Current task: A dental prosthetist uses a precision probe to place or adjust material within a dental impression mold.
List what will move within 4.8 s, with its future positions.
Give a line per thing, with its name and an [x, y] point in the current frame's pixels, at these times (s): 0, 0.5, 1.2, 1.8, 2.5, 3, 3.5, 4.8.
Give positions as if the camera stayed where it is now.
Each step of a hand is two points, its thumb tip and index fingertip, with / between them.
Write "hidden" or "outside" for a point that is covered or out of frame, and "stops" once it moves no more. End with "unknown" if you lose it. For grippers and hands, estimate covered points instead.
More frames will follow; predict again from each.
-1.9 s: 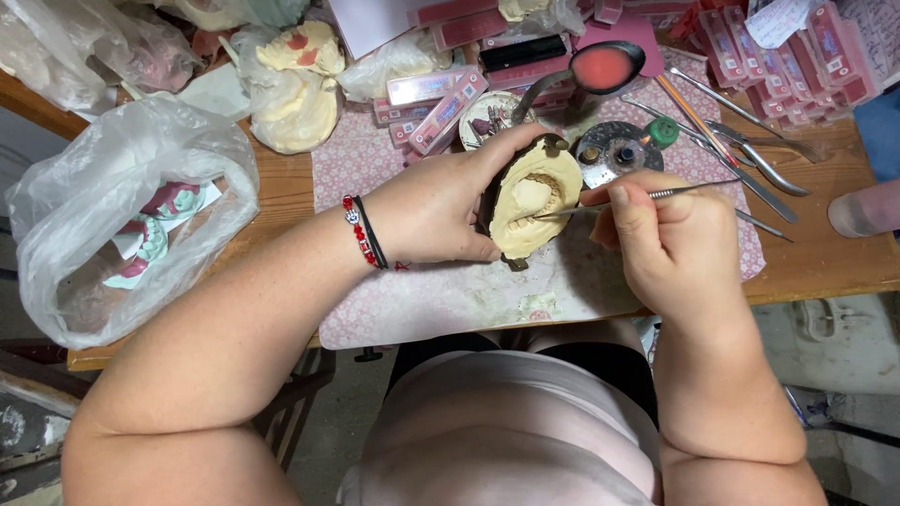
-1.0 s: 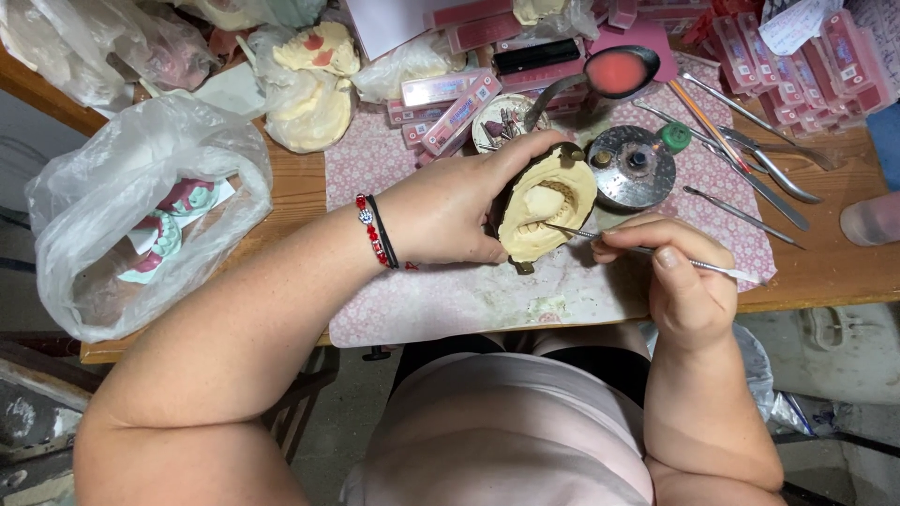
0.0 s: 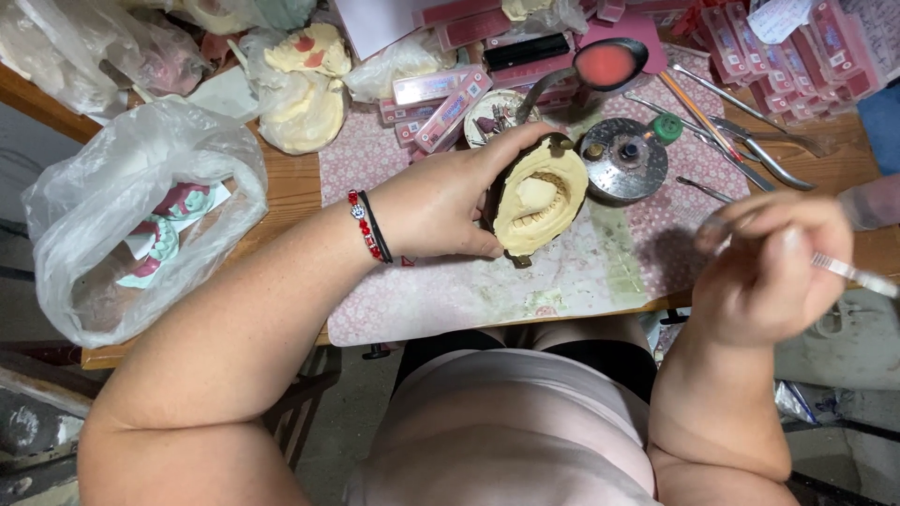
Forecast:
double-ended metal dental probe: [809, 257] [756, 181] [746, 181] [746, 182] [741, 181] stops
right hand: [782, 229]/[753, 230] [782, 170]/[750, 170] [777, 172]/[741, 171] [780, 175]/[743, 173] [782, 181]/[745, 174] [784, 177]/[746, 175] [781, 176]/[748, 176] [776, 184]/[750, 179]

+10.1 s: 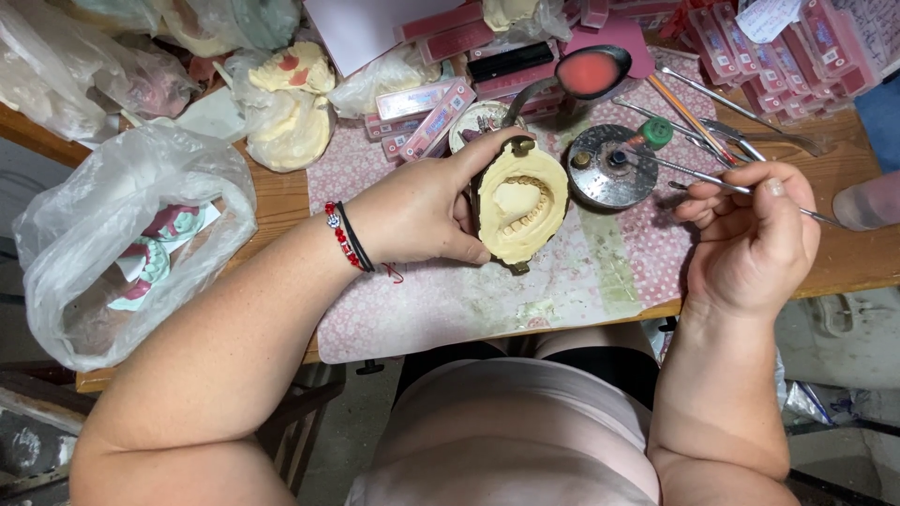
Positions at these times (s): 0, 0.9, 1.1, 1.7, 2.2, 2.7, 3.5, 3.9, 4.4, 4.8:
double-ended metal dental probe: [730, 186] [730, 186] [730, 186] [730, 186] [729, 185] [619, 269] [616, 261] [596, 238] [597, 245] [598, 252]
right hand: [764, 184]/[738, 180] [763, 184]/[739, 182] [764, 184]/[740, 182] [760, 185]/[739, 183] [763, 183]/[738, 183] [640, 272]/[618, 265] [623, 255]/[607, 262] [581, 220]/[579, 242] [573, 226]/[554, 238] [580, 241]/[554, 246]

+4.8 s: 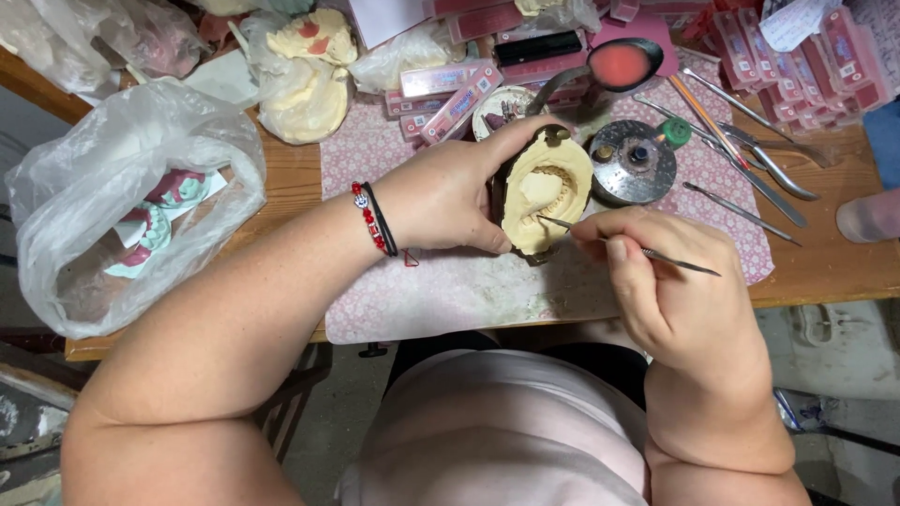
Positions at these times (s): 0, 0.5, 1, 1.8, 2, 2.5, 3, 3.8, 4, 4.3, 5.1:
double-ended metal dental probe: [629, 246] [638, 224] [641, 267] [650, 258] [649, 258] [657, 235] [635, 281] [631, 293] [635, 277] [637, 283] [696, 274]
left hand: [511, 252]/[565, 121] [503, 251]/[563, 125] [501, 250]/[568, 126] [505, 248]/[567, 128] [505, 249]/[565, 129] [506, 248]/[569, 132] [496, 244]/[573, 139] [493, 243]/[573, 136] [497, 245]/[573, 137] [497, 245]/[573, 137] [509, 252]/[572, 133]
right hand: [614, 234]/[582, 238] [625, 207]/[588, 215] [645, 264]/[604, 247] [660, 256]/[632, 245] [658, 253]/[632, 246] [649, 218]/[622, 225] [639, 288]/[611, 269] [635, 302]/[607, 282] [637, 283]/[612, 267] [641, 287]/[612, 274] [685, 256]/[649, 263]

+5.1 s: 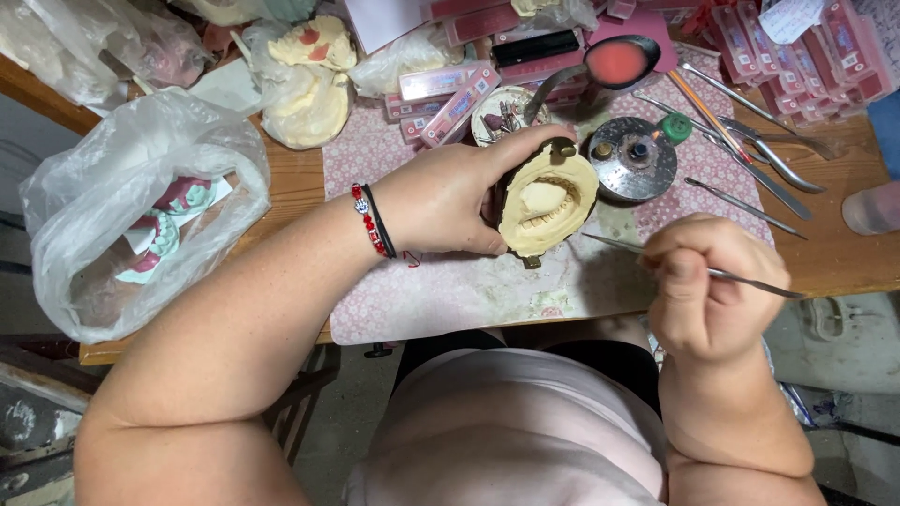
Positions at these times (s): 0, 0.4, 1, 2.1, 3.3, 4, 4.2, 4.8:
double-ended metal dental probe: [695, 267] [665, 256] [784, 195] [755, 187] stops
right hand: [682, 249]/[649, 258] [650, 237]/[636, 250] [818, 179]/[789, 179] [796, 180]/[751, 177] stops

